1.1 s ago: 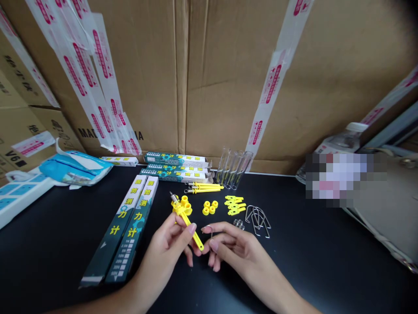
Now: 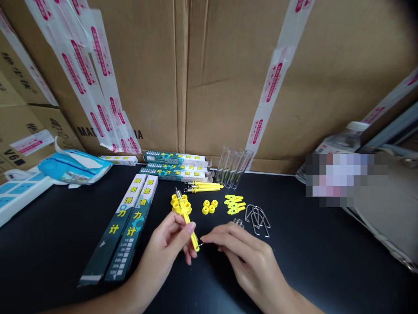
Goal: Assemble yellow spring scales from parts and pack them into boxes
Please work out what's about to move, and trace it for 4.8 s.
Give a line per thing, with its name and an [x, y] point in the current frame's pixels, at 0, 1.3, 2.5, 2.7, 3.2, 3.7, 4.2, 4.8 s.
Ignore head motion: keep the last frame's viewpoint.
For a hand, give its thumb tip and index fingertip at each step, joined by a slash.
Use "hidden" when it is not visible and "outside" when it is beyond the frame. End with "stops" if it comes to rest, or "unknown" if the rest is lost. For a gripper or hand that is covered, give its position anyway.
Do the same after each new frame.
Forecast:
yellow plunger rod with spring and collar: [187, 222] [190, 227] [190, 228] [191, 228] [192, 230] [192, 231] [194, 232] [192, 228]
metal wire hook: [202, 244] [201, 257] [203, 257] [203, 257] [205, 258] [205, 258] [206, 260] [209, 251]
left hand: [200, 222]/[190, 232] [205, 231]/[193, 230] [207, 226]/[197, 237] [205, 226]/[197, 238] [207, 227]/[201, 238] [207, 230]/[202, 239] [208, 232]/[202, 242] [206, 223]/[202, 234]
right hand: [225, 242]/[203, 243] [214, 256]/[203, 254] [213, 261]/[208, 256] [214, 263]/[209, 258] [216, 264]/[210, 259] [216, 264]/[212, 259] [216, 269]/[212, 261] [221, 249]/[215, 260]

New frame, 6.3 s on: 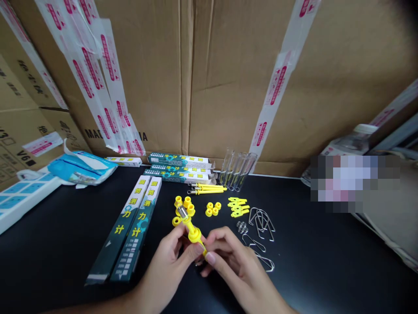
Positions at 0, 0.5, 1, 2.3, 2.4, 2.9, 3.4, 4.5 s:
yellow plunger rod with spring and collar: [193, 233] [187, 231] [187, 229] [190, 234] [190, 233] [196, 242] [191, 242] [191, 257]
metal wire hook: [206, 256] [208, 252] [205, 255] [208, 268] [208, 269] [203, 291] [203, 283] [177, 299]
left hand: [210, 239]/[202, 242] [201, 227]/[198, 239] [199, 225]/[197, 238] [198, 228]/[202, 224] [198, 229]/[203, 227] [202, 229]/[213, 248] [195, 219]/[201, 227] [197, 229]/[200, 256]
right hand: [206, 254]/[205, 252] [202, 256]/[205, 245] [198, 262]/[204, 250] [196, 291]/[198, 296] [196, 291]/[195, 294] [198, 274]/[202, 290] [193, 300]/[199, 297] [210, 260]/[205, 274]

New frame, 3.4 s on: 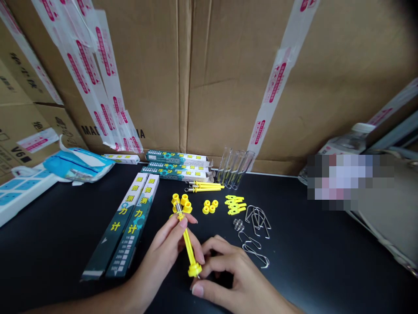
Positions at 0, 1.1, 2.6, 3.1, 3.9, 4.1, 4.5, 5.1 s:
yellow plunger rod with spring and collar: [187, 239] [186, 254] [182, 248] [179, 246] [184, 241] stops
metal wire hook: [198, 279] [172, 295] hidden hidden [138, 313] outside stops
flat yellow plastic hanger tab: [234, 197] [234, 197] [235, 196] [206, 229] [208, 234] stops
left hand: [191, 216]/[197, 225] [193, 226]/[195, 253] [202, 235]/[203, 245] [200, 233]/[200, 231] [207, 236]/[201, 236] stops
right hand: [188, 296]/[194, 293] [205, 256]/[200, 271] [237, 192]/[239, 197] [208, 231]/[201, 223] [205, 237]/[202, 238] [206, 235]/[203, 242] [206, 236]/[204, 245] [206, 234]/[202, 243]

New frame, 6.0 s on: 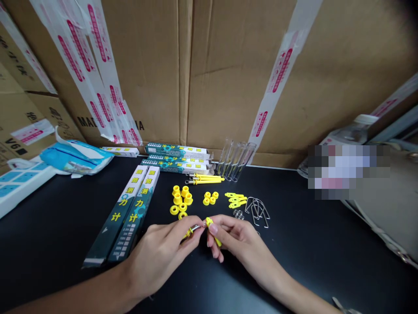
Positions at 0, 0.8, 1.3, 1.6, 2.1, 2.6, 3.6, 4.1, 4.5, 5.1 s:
yellow plunger rod with spring and collar: [185, 235] [190, 226] [191, 225] [188, 225] [182, 231] [183, 230] [191, 231] [184, 236] [186, 242] [184, 242]
metal wire hook: hidden [149, 297] [144, 297] [142, 297] [141, 302] [140, 303] [136, 313] [135, 311] hidden hidden
flat yellow plastic hanger tab: [214, 231] [216, 232] [216, 232] [216, 233] [212, 224] [208, 228] [208, 230] [214, 226] [220, 233] [225, 231]
left hand: [201, 232]/[203, 228] [199, 229]/[203, 221] [199, 229]/[203, 221] [200, 228]/[202, 219] [200, 226]/[197, 220] [197, 223]/[196, 223] [200, 229]/[200, 227] [197, 225]/[198, 227] [197, 233]/[202, 231] [200, 232]/[204, 231]
right hand: [208, 223]/[203, 238] [211, 223]/[199, 226] [211, 223]/[199, 224] [211, 223]/[199, 223] [209, 224]/[200, 219] [205, 234]/[205, 232] [206, 235]/[210, 241] [211, 227]/[211, 231] [204, 232]/[201, 232] [206, 227]/[198, 233]

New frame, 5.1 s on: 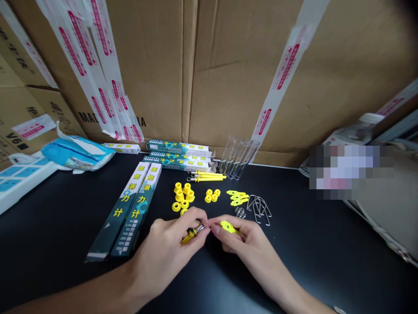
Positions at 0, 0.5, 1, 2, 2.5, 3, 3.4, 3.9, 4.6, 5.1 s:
yellow plunger rod with spring and collar: [187, 238] [186, 235] [187, 233] [190, 230] [187, 238] [189, 237] [193, 231] [196, 229] [196, 228] [187, 228]
flat yellow plastic hanger tab: [228, 228] [228, 228] [228, 229] [212, 230] [224, 225] [225, 225] [228, 222] [229, 224] [229, 223] [217, 219]
left hand: [202, 228]/[206, 228] [201, 226]/[204, 225] [201, 226]/[203, 226] [202, 225]/[200, 229] [202, 228]/[206, 216] [205, 231]/[207, 228] [212, 229]/[211, 226] [209, 228]/[211, 224] [207, 226]/[210, 223] [199, 220]/[201, 222]
right hand: [209, 224]/[200, 230] [210, 225]/[201, 228] [209, 227]/[200, 228] [209, 233]/[209, 240] [219, 222]/[214, 223] [209, 224]/[205, 236] [212, 219]/[207, 231] [210, 222]/[208, 229] [214, 216]/[208, 231] [219, 220]/[206, 212]

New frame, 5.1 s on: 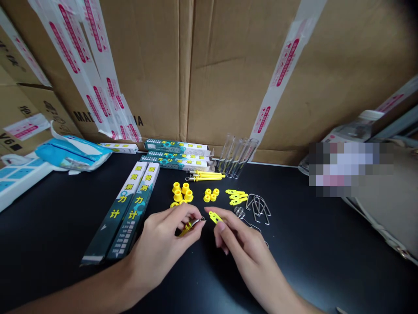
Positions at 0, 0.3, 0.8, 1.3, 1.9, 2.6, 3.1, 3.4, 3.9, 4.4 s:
yellow plunger rod with spring and collar: [185, 229] [184, 231] [186, 233] [187, 232] [186, 233] [186, 235] [187, 234] [188, 235] [193, 230] [194, 228]
flat yellow plastic hanger tab: [216, 219] [213, 223] [214, 224] [215, 224] [213, 228] [212, 233] stops
left hand: [197, 220]/[199, 223] [195, 221]/[196, 227] [199, 222]/[203, 221] [198, 225]/[202, 223] [196, 226]/[200, 225] [195, 228]/[199, 228] [195, 227]/[200, 228] [197, 227]/[200, 229] [207, 231]/[204, 229] [206, 231]/[203, 230]
right hand: [218, 221]/[205, 212] [213, 230]/[210, 233] [212, 229]/[212, 235] [212, 231]/[214, 239] [210, 234]/[212, 244] [210, 238]/[214, 250] [210, 236]/[214, 250] [210, 238]/[215, 251] stops

